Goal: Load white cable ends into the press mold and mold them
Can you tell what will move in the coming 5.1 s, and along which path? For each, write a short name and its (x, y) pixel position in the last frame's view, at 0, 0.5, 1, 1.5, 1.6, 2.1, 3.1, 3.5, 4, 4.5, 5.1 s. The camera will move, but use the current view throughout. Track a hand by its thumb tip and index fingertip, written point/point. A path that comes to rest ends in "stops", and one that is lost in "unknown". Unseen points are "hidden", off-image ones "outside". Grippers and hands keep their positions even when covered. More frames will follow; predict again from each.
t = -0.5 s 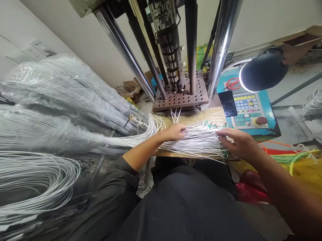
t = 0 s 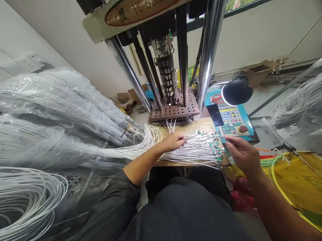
long metal jig bar: hidden hidden hidden hidden hidden hidden hidden (191, 131) (195, 136) stops
white cables with green ends: (187, 135) (178, 128) (183, 133) (188, 134) (190, 135) (192, 135) (188, 147) (186, 146) (195, 149) stops
left hand: (186, 140)/(182, 143) (179, 133)/(180, 133) (183, 135)/(183, 136) (189, 139)/(184, 142) (192, 140)/(187, 143) (205, 144)/(200, 150) (194, 139)/(195, 148) (191, 144)/(192, 149) (195, 151)/(198, 150) (197, 152)/(198, 152) (197, 149)/(198, 152)
right hand: (227, 143)/(225, 138) (218, 146)/(218, 139) (194, 137)/(200, 126) (235, 136)/(240, 125) (226, 129)/(221, 122) (205, 139)/(199, 133) (178, 126)/(180, 126) (198, 134)/(198, 137) (206, 144)/(202, 140) stops

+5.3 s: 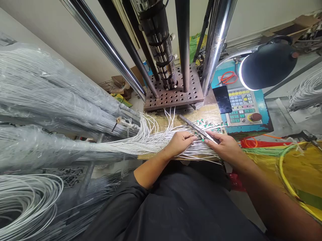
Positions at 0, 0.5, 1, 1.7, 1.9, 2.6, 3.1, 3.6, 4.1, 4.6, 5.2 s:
white cables with green ends: (196, 139) (193, 138) (193, 138) (193, 138) (193, 138) (192, 137) (192, 136) (189, 134) stops
left hand: (197, 138)/(195, 143) (192, 137)/(194, 141) (191, 138)/(193, 141) (191, 138)/(192, 140) (190, 138)/(192, 141) (190, 138)/(191, 141) (191, 136)/(191, 140) (188, 129)/(188, 132) (185, 133)/(187, 137) (183, 132)/(187, 137) (186, 129)/(185, 126)

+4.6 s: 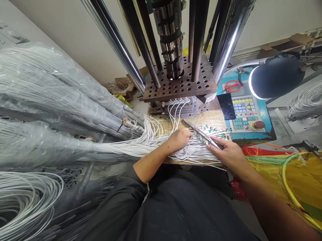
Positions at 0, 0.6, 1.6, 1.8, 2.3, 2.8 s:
left hand: (188, 137)/(191, 141) (191, 133)/(190, 130) (190, 134)/(188, 137) (189, 133)/(188, 137) (189, 132)/(189, 135) (186, 125)/(185, 124)

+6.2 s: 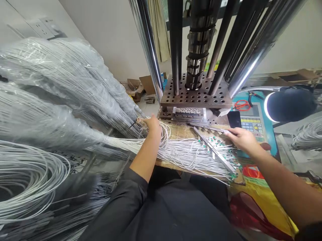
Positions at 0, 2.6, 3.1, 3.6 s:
white cables with green ends: (201, 149) (189, 125) stops

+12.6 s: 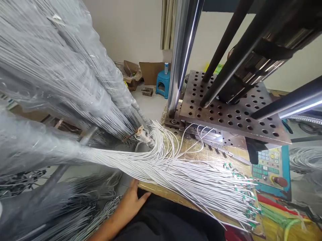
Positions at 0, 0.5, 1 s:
left hand: (147, 192)/(145, 178) (200, 133)/(198, 135) (201, 125)/(199, 126)

